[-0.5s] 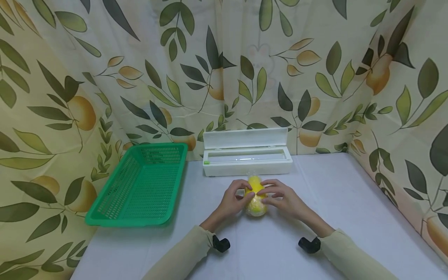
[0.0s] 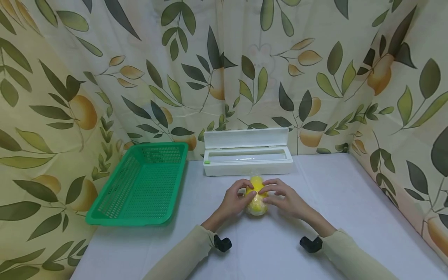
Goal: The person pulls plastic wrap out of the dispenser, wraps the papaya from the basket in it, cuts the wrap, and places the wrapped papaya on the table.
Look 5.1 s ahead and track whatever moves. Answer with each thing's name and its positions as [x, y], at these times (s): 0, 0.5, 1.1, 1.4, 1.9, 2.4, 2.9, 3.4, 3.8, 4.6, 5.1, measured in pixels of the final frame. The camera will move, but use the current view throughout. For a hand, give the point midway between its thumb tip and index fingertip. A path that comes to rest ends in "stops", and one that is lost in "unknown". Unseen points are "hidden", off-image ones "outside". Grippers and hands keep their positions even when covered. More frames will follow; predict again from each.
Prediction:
left hand: [263, 190] [263, 191] [261, 203] [259, 204] [256, 199] [257, 205] [257, 215] [259, 214] [259, 208] [260, 195] [262, 197]
right hand: [269, 196] [282, 180] [277, 197] [271, 206] [267, 204] [269, 210] [267, 218] [265, 218] [267, 211] [267, 197] [267, 199]

